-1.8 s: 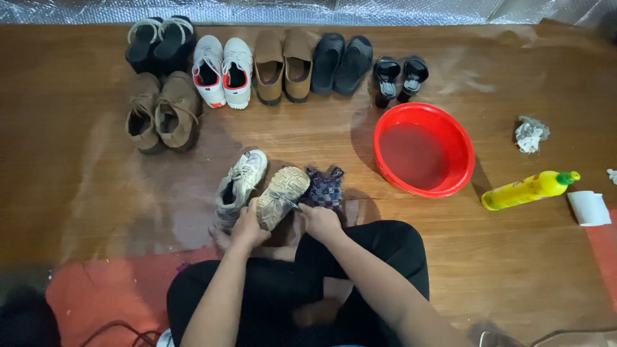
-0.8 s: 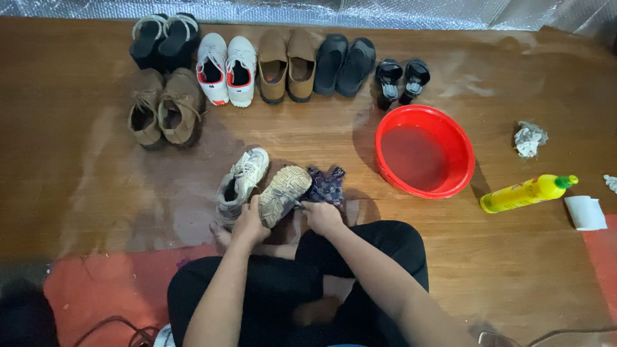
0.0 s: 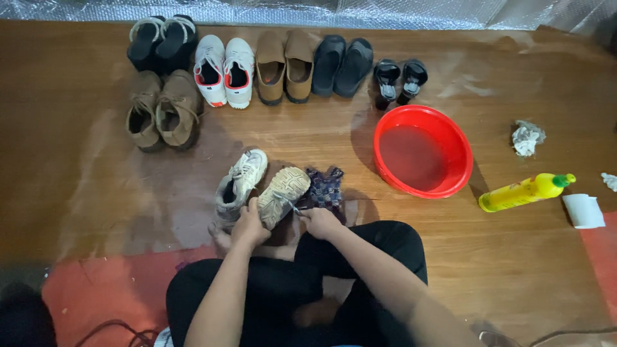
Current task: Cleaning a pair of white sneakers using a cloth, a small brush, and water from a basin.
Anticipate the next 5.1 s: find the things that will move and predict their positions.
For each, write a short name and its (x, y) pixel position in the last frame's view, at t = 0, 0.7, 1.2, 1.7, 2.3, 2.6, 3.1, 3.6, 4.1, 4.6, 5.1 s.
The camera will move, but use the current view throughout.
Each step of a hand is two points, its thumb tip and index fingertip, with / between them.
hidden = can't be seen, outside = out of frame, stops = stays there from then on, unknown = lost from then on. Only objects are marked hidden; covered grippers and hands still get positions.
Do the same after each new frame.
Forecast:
toothbrush: (292, 206) (296, 201) (310, 192) (311, 190) (296, 203) (312, 195) (315, 196) (312, 197) (306, 197) (307, 202) (307, 205)
left hand: (265, 233)/(254, 202) (266, 231)/(258, 200) (267, 234)/(256, 197) (268, 232)/(257, 201) (267, 234)/(256, 202) (267, 234)/(255, 201) (265, 234)/(253, 201) (278, 225)/(257, 199) (276, 226)/(259, 195) (277, 230)/(260, 199) (277, 231)/(259, 200)
right hand: (301, 218)/(299, 215) (303, 211)/(301, 206) (313, 204)/(312, 201) (312, 203)/(312, 198) (305, 213)/(303, 206) (314, 207)/(315, 201) (324, 211)/(323, 206) (320, 209)/(319, 204) (312, 208)/(312, 205) (311, 213)/(314, 212) (313, 217)/(317, 218)

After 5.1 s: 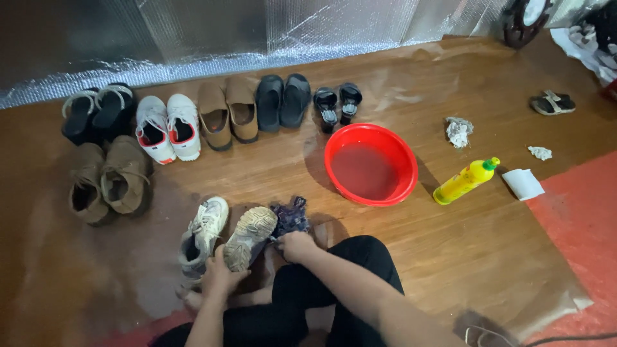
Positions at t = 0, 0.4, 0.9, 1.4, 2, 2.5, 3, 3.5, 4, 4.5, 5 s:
toothbrush: (273, 239) (271, 238) (270, 239) (269, 241) (274, 238) (271, 232) (271, 230) (276, 234) (276, 239) (259, 227) (269, 238)
left hand: (247, 274)/(222, 247) (251, 274)/(210, 246) (247, 272)/(208, 247) (246, 273)/(211, 245) (244, 277)/(220, 248) (242, 277)/(220, 251) (244, 278)/(222, 252) (243, 276)/(222, 250) stops
right hand: (282, 250)/(286, 250) (284, 251)/(285, 250) (282, 250)/(282, 248) (281, 252)/(283, 252) (286, 248)/(287, 246) (279, 238)/(278, 235) (277, 237)/(275, 231) (285, 242)/(285, 239) (283, 248)/(283, 244) (273, 245)/(272, 244) (280, 255)/(270, 240)

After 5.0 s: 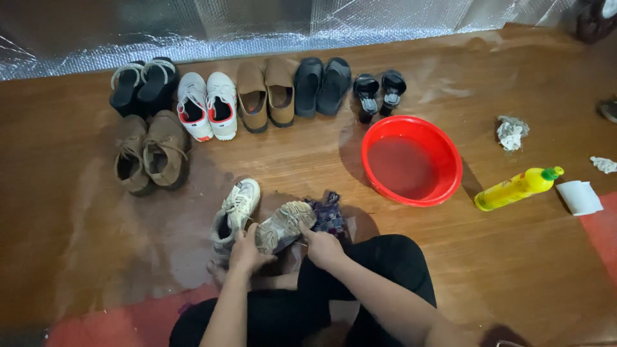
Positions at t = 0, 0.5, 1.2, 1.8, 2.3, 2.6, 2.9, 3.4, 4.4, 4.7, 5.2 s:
toothbrush: (300, 224) (300, 227) (292, 226) (288, 221) (403, 175) (392, 179) (394, 170) (409, 175) (408, 185) stops
right hand: (309, 241)/(300, 226) (314, 245)/(303, 228) (303, 240)/(296, 230) (299, 232)/(291, 221) (409, 186)/(407, 188) (404, 190)/(400, 189) (404, 182)/(397, 177) (410, 199)/(410, 184) (407, 207)/(413, 192) stops

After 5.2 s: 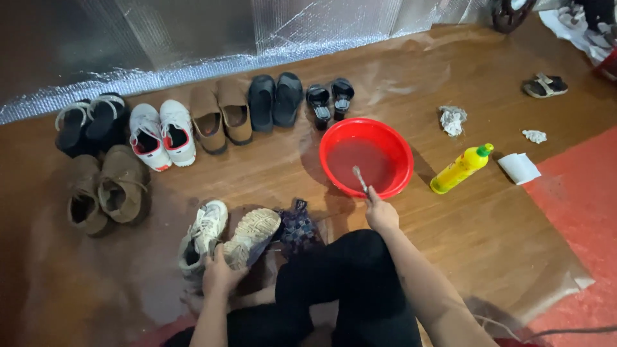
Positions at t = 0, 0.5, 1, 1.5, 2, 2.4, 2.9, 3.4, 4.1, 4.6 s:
toothbrush: (363, 183) (330, 182) (279, 221) (275, 231) (268, 237) (276, 223) (274, 231) (272, 233) (280, 227) (267, 239)
right hand: (366, 202)/(371, 190) (339, 202)/(337, 193) (289, 237)/(285, 229) (279, 241)/(273, 236) (276, 246)/(263, 237) (284, 237)/(275, 225) (279, 241)/(273, 231) (280, 245)/(271, 231) (285, 240)/(279, 227) (278, 250)/(269, 244)

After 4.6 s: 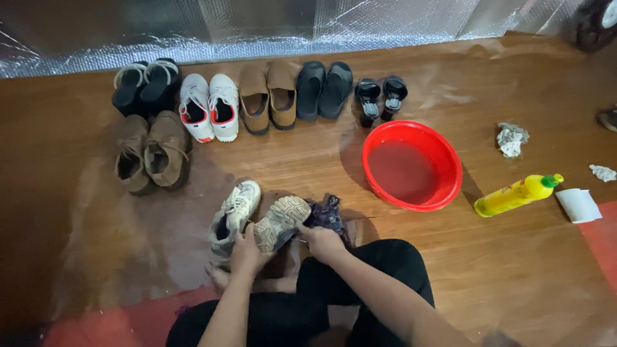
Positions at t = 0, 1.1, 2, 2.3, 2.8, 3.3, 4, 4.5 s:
toothbrush: (298, 225) (311, 214) (309, 215) (311, 212) (311, 211) (302, 219) (308, 213) (305, 214)
right hand: (307, 238)/(299, 229) (318, 229)/(312, 217) (316, 230)/(308, 213) (317, 228)/(313, 216) (321, 229)/(314, 215) (309, 233)/(303, 221) (314, 228)/(308, 215) (314, 229)/(305, 214)

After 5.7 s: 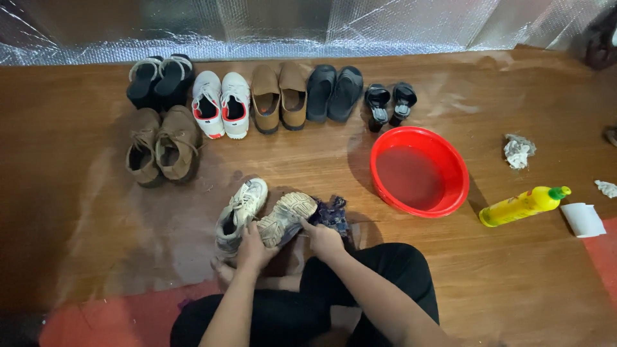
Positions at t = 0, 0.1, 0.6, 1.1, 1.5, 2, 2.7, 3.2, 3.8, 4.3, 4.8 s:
toothbrush: (301, 219) (298, 218) (298, 223) (296, 232) (296, 229) (290, 226) (288, 234) (286, 233) (294, 240) (290, 235) (286, 235)
right hand: (312, 232)/(300, 219) (309, 233)/(298, 221) (311, 240)/(301, 231) (307, 255)/(300, 248) (307, 244)/(296, 229) (297, 243)/(292, 232) (298, 250)/(292, 245) (300, 252)/(286, 237) (304, 259)/(295, 243) (298, 252)/(295, 245) (294, 249)/(288, 244)

